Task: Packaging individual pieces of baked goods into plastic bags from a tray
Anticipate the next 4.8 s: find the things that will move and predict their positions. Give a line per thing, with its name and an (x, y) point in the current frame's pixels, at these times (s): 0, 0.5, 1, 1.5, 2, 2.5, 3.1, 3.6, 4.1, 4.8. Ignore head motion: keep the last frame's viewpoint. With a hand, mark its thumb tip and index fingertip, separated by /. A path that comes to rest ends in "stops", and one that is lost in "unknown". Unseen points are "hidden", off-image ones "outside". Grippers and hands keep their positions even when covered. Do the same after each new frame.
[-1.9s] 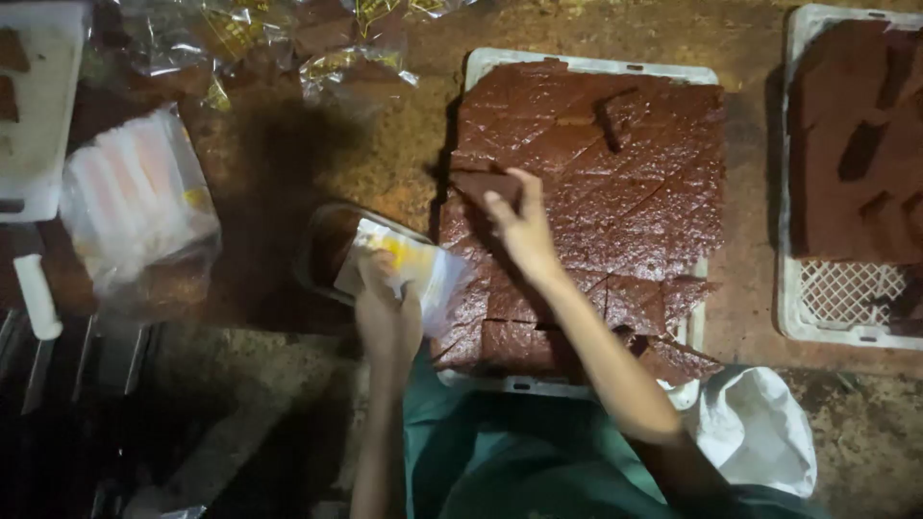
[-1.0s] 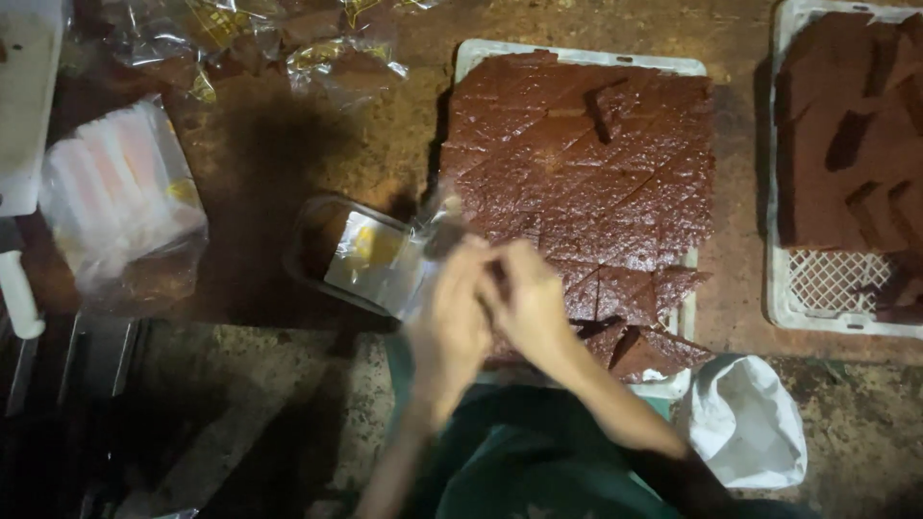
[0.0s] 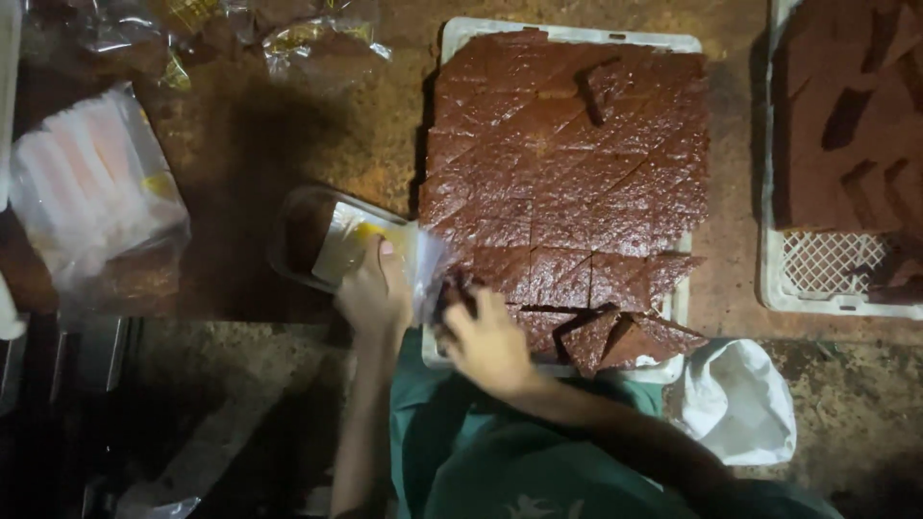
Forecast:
triangular brown cake slice: (459, 293) (478, 263) (458, 278) (495, 261) (695, 105) hidden hidden hidden hidden hidden
clear plastic bag with yellow print: (378, 252) (382, 252) (398, 235) (475, 260) (676, 99) hidden hidden hidden hidden hidden
triangular brown cake slice: hidden (590, 227) (590, 227) (590, 227) (590, 227) (584, 220) (522, 223) (401, 271) (668, 124) hidden
clear plastic bag with yellow print: hidden hidden hidden (359, 260) (359, 260) (374, 252) (376, 254) (366, 246) (657, 111) hidden
left hand: (389, 243)/(382, 241) (387, 262)/(398, 242) (430, 277)/(444, 223) (508, 300)/(531, 271) (452, 276)/(452, 266) (407, 243)/(398, 261) (386, 262)/(368, 236) (410, 264)/(400, 231) (444, 287)/(452, 260) (374, 252)/(380, 261)
right hand: (444, 344)/(454, 316) (497, 278)/(509, 255) (474, 302)/(467, 286) (516, 292)/(533, 243) (655, 175)/(781, 113) (561, 249)/(594, 216) (545, 227)/(550, 210) (425, 306)/(410, 285) (648, 164)/(764, 128) (469, 242)/(469, 222)

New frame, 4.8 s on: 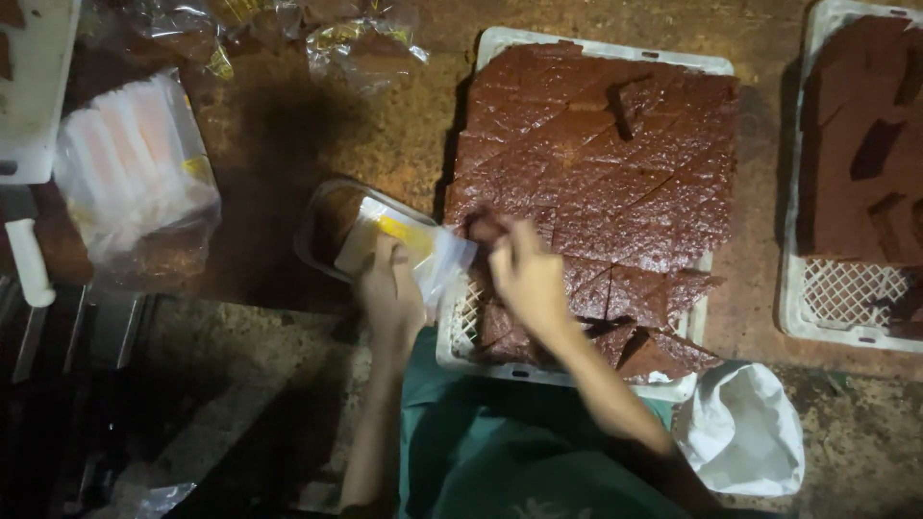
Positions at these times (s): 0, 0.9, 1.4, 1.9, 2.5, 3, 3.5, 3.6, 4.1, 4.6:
triangular brown cake slice: (487, 231) (513, 255) hidden hidden hidden hidden hidden hidden hidden hidden
clear plastic bag with yellow print: (408, 249) (503, 244) hidden hidden hidden hidden hidden hidden hidden hidden
triangular brown cake slice: hidden hidden (518, 266) (510, 261) (426, 258) (667, 170) hidden hidden hidden hidden
clear plastic bag with yellow print: hidden (401, 257) (404, 252) (410, 253) (402, 245) (657, 175) hidden hidden hidden hidden
triangular brown cake slice: hidden hidden hidden hidden hidden hidden (473, 215) (473, 218) (583, 182) (547, 209)
left hand: (401, 251)/(406, 260) (520, 319)/(546, 303) (431, 263)/(426, 267) (396, 262)/(397, 241) (438, 263)/(410, 225) (500, 301)/(504, 279) (414, 253)/(411, 289) (405, 265)/(401, 268) (387, 264)/(391, 240) (397, 260)/(401, 251)
right hand: (494, 248)/(495, 229) (533, 250)/(541, 228) (577, 212)/(594, 177) (500, 276)/(524, 226) (448, 298)/(431, 282) (668, 160)/(708, 124) (464, 271)/(449, 226) (463, 263)/(450, 226) (605, 184)/(620, 179) (566, 210)/(577, 202)

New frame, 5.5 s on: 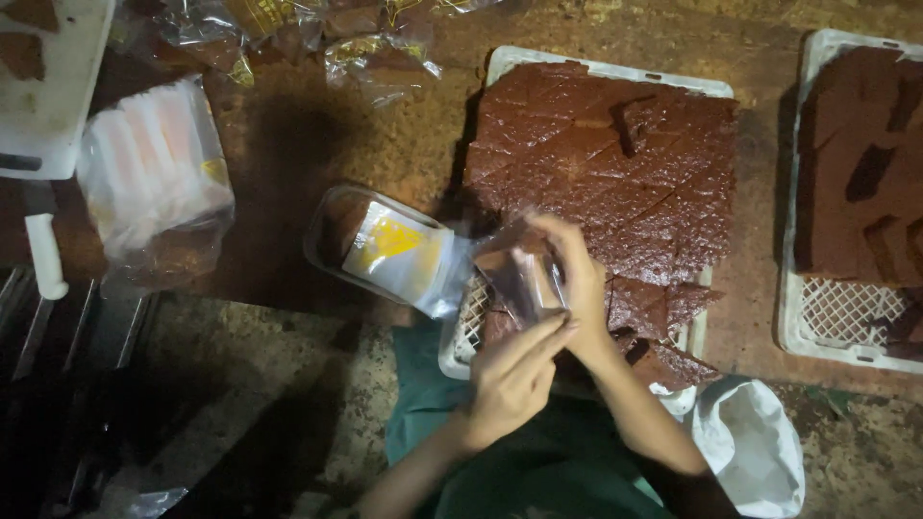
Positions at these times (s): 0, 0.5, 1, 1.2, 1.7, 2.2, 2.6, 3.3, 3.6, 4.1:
triangular brown cake slice: (520, 234) (520, 234) (543, 241) (537, 226) (551, 229) (446, 274) (621, 228) hidden hidden hidden
clear plastic bag with yellow print: (401, 255) (397, 248) (399, 248) (402, 249) (406, 251) (403, 235) (614, 230) hidden hidden hidden
triangular brown cake slice: hidden hidden hidden hidden hidden hidden hidden (614, 322) (523, 281) (461, 277)
clear plastic bag with yellow print: hidden hidden hidden hidden hidden hidden (403, 253) (408, 246) (409, 253) (430, 245)
left hand: (545, 343)/(573, 324) (430, 258)/(427, 255) (411, 269)/(411, 255) (395, 267)/(407, 252) (402, 268)/(399, 262) (442, 269)/(435, 228) (523, 307)/(529, 282) (412, 263)/(409, 251) (400, 263)/(399, 254) (459, 271)/(450, 239)
right hand: (509, 271)/(536, 220) (609, 202)/(619, 160) (525, 242)/(554, 208) (558, 225)/(563, 209) (568, 241)/(577, 223) (455, 303)/(447, 282) (635, 245)/(644, 202) (610, 335)/(620, 306) (541, 308)/(564, 265) (463, 293)/(454, 269)

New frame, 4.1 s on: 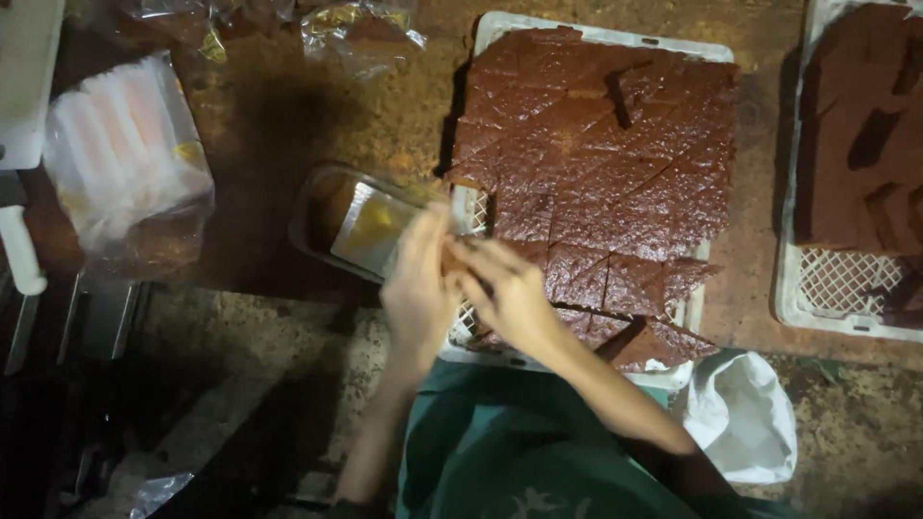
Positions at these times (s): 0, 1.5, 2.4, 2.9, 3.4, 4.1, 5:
triangular brown cake slice: hidden (552, 202) (534, 229) (423, 266) (513, 223) hidden hidden
clear plastic bag with yellow print: hidden (399, 234) (402, 233) (389, 228) (500, 221) hidden hidden
triangular brown cake slice: hidden hidden hidden hidden hidden (472, 155) (441, 225)
left hand: (453, 254)/(443, 220) (402, 250)/(391, 251) (398, 253)/(394, 232) (407, 265)/(409, 222) (527, 286)/(557, 280) (438, 245)/(418, 218) (414, 243)/(408, 211)
right hand: (458, 276)/(448, 252) (547, 227)/(580, 186) (540, 244)/(567, 216) (448, 293)/(431, 274) (501, 234)/(540, 204) (664, 112)/(750, 48) (454, 249)/(458, 232)

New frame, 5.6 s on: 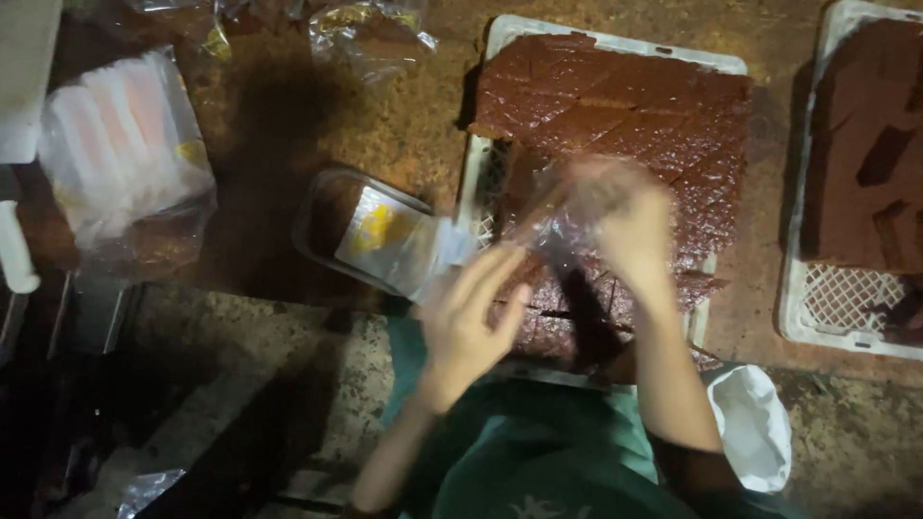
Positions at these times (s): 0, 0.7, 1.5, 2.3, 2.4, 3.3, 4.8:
triangular brown cake slice: (522, 176) (524, 195) (452, 240) (728, 107) hidden hidden hidden
clear plastic bag with yellow print: (397, 242) (403, 235) (410, 205) (730, 91) hidden hidden hidden
left hand: (528, 288)/(524, 254) (407, 255)/(407, 239) (433, 259)/(432, 202) (464, 260)/(473, 240) (450, 246)/(429, 217) (406, 243)/(402, 252) (439, 248)/(436, 249)
right hand: (561, 182)/(562, 167) (499, 212)/(544, 164) (473, 271)/(455, 252) (735, 140)/(807, 79) (763, 88)/outside (568, 197)/(602, 184) (665, 146)/(757, 87)

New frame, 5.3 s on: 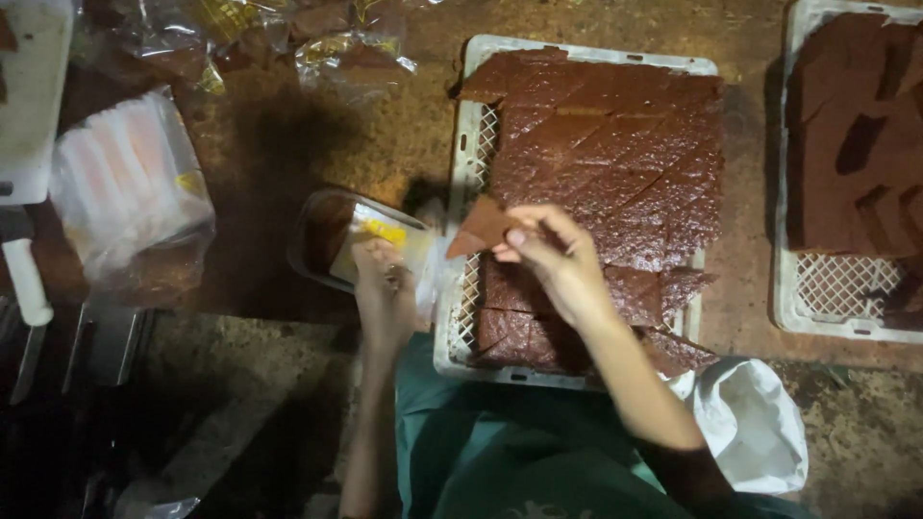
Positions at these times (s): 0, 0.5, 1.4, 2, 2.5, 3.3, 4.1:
triangular brown cake slice: (482, 228) (438, 268) (671, 147) hidden hidden hidden hidden
clear plastic bag with yellow print: (392, 251) (382, 241) (657, 148) hidden hidden hidden hidden
triangular brown cake slice: (487, 81) (487, 81) (487, 81) (510, 68) (521, 184) (470, 261) hidden
clear plastic bag with yellow print: hidden hidden (389, 239) (396, 247) (396, 251) (427, 238) hidden
left hand: (401, 267)/(393, 258) (418, 272)/(418, 230) (506, 271)/(508, 253) (410, 244)/(406, 246) (397, 277)/(386, 263) (457, 278)/(463, 221) (508, 292)/(507, 270)
right hand: (515, 237)/(512, 214) (460, 298)/(457, 280) (680, 138)/(682, 110) (493, 95)/(501, 69) (535, 190)/(542, 156) (481, 292)/(477, 283) (810, 163)/outside

